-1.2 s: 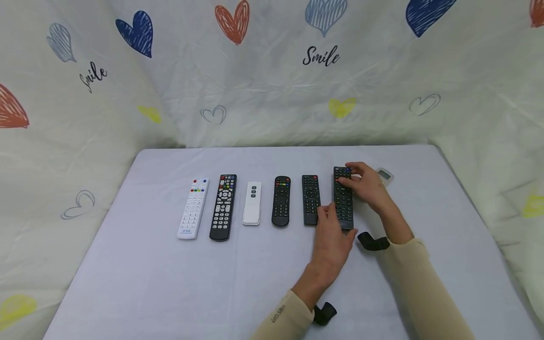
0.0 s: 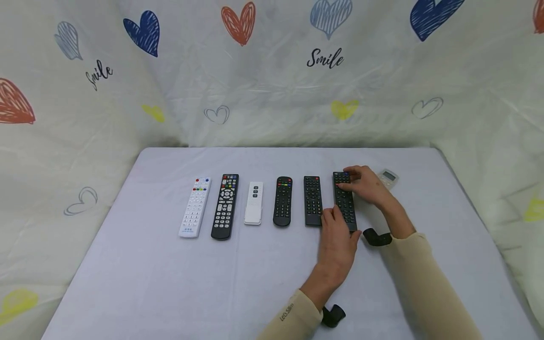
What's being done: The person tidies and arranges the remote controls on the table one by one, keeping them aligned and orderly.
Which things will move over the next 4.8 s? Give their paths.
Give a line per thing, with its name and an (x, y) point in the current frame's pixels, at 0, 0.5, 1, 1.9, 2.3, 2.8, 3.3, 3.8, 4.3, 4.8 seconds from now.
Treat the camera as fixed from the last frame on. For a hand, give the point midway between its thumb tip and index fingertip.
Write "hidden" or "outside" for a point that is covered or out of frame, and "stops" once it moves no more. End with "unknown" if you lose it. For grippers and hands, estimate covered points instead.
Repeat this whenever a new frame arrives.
left hand: (356, 218) (356, 219) (357, 219) (369, 210) (375, 207) (379, 203) (384, 202) (387, 206) (386, 202) (393, 208)
right hand: (349, 178) (350, 179) (352, 179) (371, 168) (392, 167) (401, 172) (403, 174) (400, 174) stops

